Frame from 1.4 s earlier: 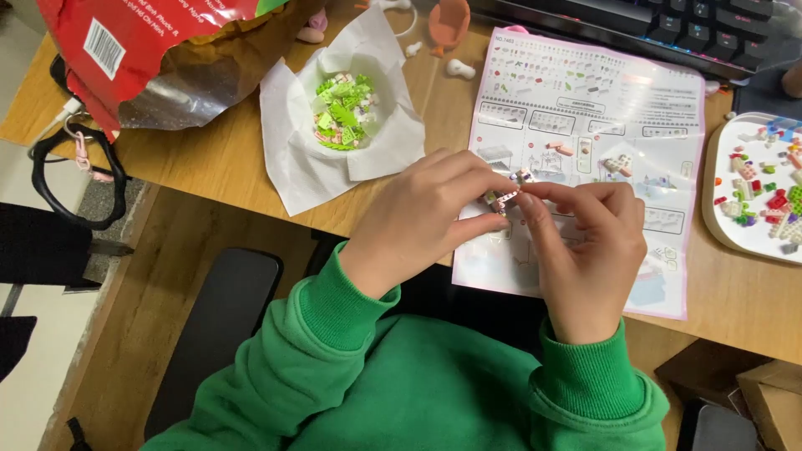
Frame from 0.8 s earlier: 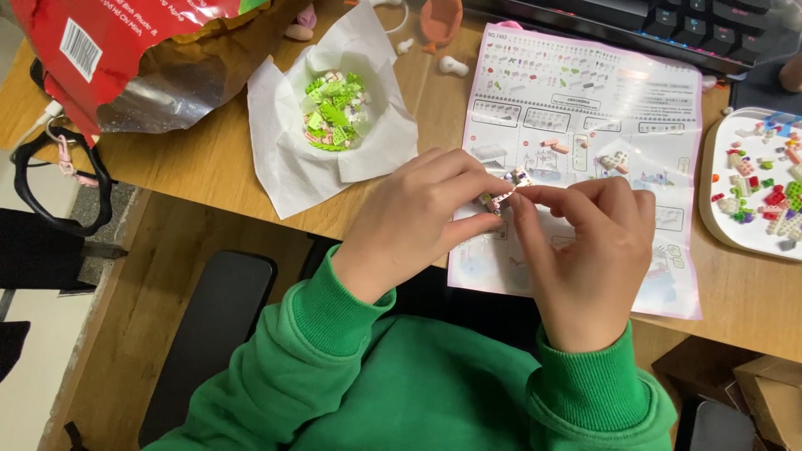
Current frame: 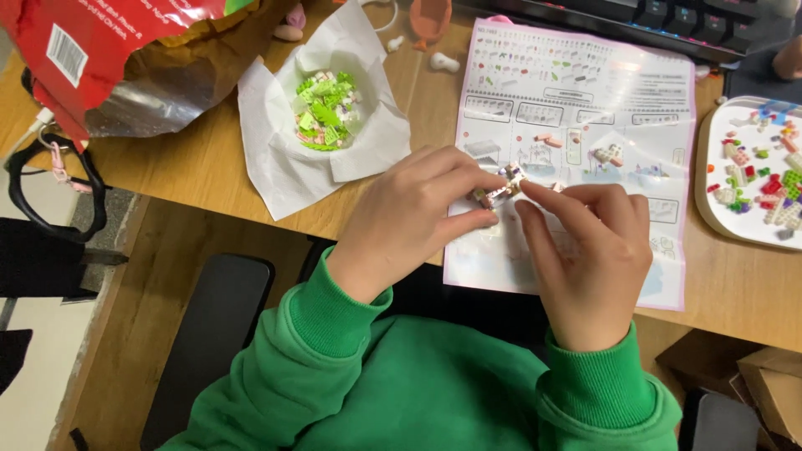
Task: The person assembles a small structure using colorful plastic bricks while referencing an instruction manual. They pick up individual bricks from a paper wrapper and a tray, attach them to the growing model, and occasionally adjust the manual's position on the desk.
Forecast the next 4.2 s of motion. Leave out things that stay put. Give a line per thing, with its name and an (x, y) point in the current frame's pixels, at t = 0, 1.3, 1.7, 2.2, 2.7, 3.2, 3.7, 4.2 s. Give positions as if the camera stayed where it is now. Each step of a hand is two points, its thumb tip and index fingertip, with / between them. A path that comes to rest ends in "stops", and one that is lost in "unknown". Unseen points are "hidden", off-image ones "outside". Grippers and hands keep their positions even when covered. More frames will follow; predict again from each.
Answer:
small brick model: (500, 187) (520, 178) (520, 178) (500, 193) (492, 186) (502, 189) (515, 179) (518, 178)
left hand: (494, 216)/(497, 187) (517, 191)/(524, 159) (527, 189)/(527, 174) (488, 199)/(510, 175) (488, 200)/(496, 171) (490, 200)/(499, 174) (500, 206)/(515, 197) (496, 207)/(518, 194)
right hand: (532, 200)/(529, 182) (530, 194)/(533, 192) (541, 187)/(541, 190) (522, 186)/(523, 185) (517, 183)/(523, 180) (559, 197)/(557, 189) (602, 158)/(590, 137) (585, 133)/(584, 128)

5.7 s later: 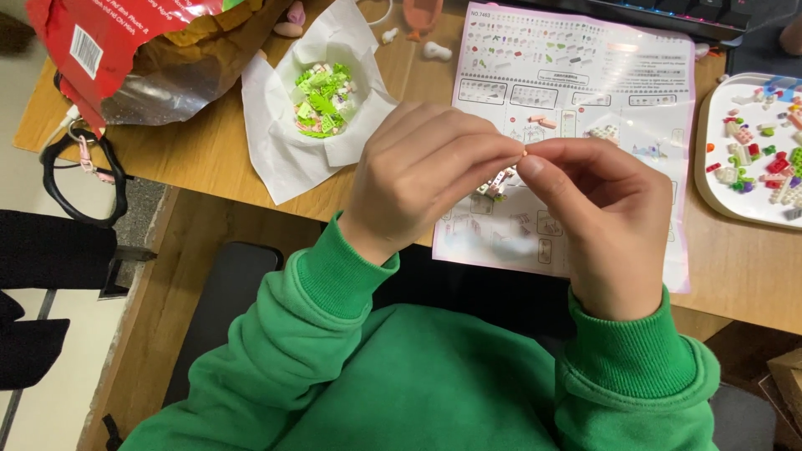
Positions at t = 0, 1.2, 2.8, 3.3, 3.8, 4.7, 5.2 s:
small brick model: (497, 183) (495, 168) (509, 163) (508, 159) (506, 152) (491, 140) (488, 146)
left hand: (510, 151)/(513, 146) (483, 191)/(490, 183) (489, 185)/(497, 187) (498, 182)/(496, 183) (476, 157)/(491, 157) (467, 133)/(471, 127) (466, 145)/(476, 125)
right hand: (525, 160)/(529, 155) (504, 182)/(512, 183) unknown

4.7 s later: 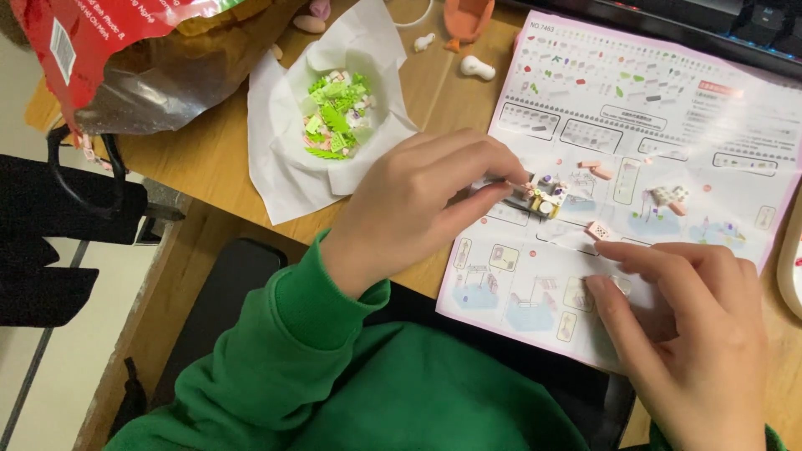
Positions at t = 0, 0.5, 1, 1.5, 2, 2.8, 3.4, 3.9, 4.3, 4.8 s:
left hand: (511, 187)/(518, 184) (508, 202)/(524, 183) (456, 174)/(502, 162) (472, 173)/(505, 162) (479, 182)/(514, 173) (500, 194)/(525, 169) (497, 193)/(535, 183) (500, 199)/(539, 193) (518, 215)/(515, 170) (579, 236)/(568, 139)
right hand: (601, 282)/(607, 249) (608, 284)/(620, 257) (629, 287)/(655, 243) (702, 273)/(694, 273) outside (608, 182)/(627, 163) (617, 178)/(618, 169) (614, 186)/(619, 173) (605, 185)/(607, 158) (613, 185)/(616, 168)

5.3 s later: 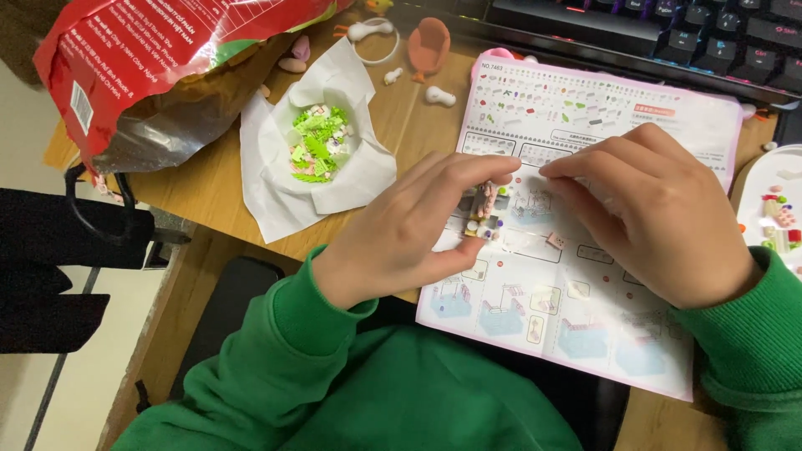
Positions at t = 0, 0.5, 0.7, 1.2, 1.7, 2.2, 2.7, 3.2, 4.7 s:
small pink brick: hidden hidden hidden (528, 192) (526, 183) (522, 198) (532, 183) (512, 199) (515, 194)
left hand: (478, 234)/(508, 166) (472, 236)/(496, 163) (480, 244)/(498, 155) (488, 258)/(503, 160) (489, 258)/(501, 162) (490, 260)/(503, 171) (493, 260)/(500, 173) (490, 255)/(500, 178) (487, 256)/(501, 179)
right hand: (562, 191)/(553, 172) (569, 181)/(551, 156) (563, 182)/(550, 162) (538, 197)/(533, 188) (538, 194)/(530, 171) (544, 206)/(544, 200) (541, 184)/(542, 178) (521, 209)/(528, 189) (520, 199)/(529, 184)

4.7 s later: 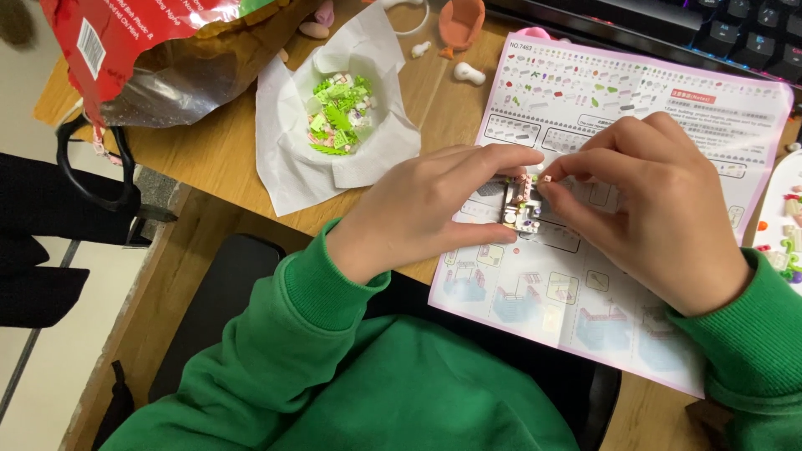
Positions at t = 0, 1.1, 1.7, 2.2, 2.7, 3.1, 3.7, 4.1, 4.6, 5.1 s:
small brick model: (523, 203) (528, 203) (525, 202) (516, 186) (507, 189) (507, 196) (518, 206) stops
small pink brick: (545, 179) (545, 183) (544, 179) (531, 162) (514, 161) hidden hidden hidden hidden hidden
small pink brick: hidden hidden (582, 175) (559, 200) (564, 203) (562, 200) (554, 197) (554, 191) (551, 185) (549, 187)
left hand: (511, 241)/(535, 162) (516, 245)/(533, 163) (518, 241)/(529, 166) (513, 228)/(519, 154) (517, 231)/(519, 149) (484, 203)/(525, 160) (515, 226)/(525, 180) stops
right hand: (545, 186)/(556, 171) (585, 175)/(593, 157) (595, 186)/(592, 172) (568, 215)/(564, 183) (564, 216)/(576, 200) (566, 211)/(565, 197) (560, 209)/(567, 192) (560, 202)/(559, 188) (554, 197)/(556, 186) (551, 199)/(557, 184)

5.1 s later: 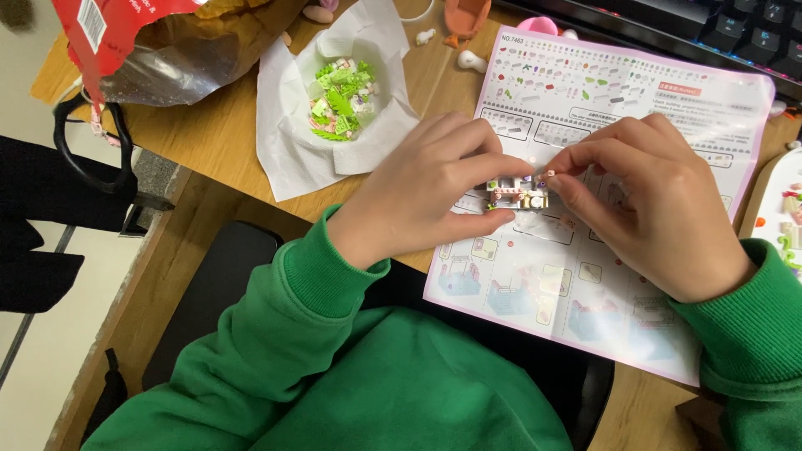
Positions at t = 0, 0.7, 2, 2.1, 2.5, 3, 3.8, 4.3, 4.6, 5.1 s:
small brick model: (518, 192) (514, 191) (540, 182) (541, 180) (550, 171) (551, 173) (549, 176) stops
pink printed tile: (566, 220) (566, 220) (569, 192) (569, 192) (566, 186) (590, 159) (564, 143) (558, 144) (559, 144) (561, 152)
small pink brick: (549, 174) (531, 166) hidden hidden hidden hidden hidden hidden hidden hidden
left hand: (512, 213)/(527, 170) (515, 250)/(528, 160) (515, 214)/(546, 163) (523, 212)/(539, 158) (533, 203)/(543, 150) (537, 207)/(542, 147) (537, 212)/(545, 148) (537, 215)/(540, 150) (538, 214)/(546, 149) (511, 171)/(555, 152)
right hand: (551, 186)/(557, 171) (569, 240)/(573, 195) (582, 205)/(566, 184) (576, 204)/(572, 185) (567, 202)/(575, 184) (589, 170)/(602, 160) (563, 156)/(581, 142) (566, 153)/(572, 146) (571, 155)/(570, 145) (692, 176)/(679, 157)

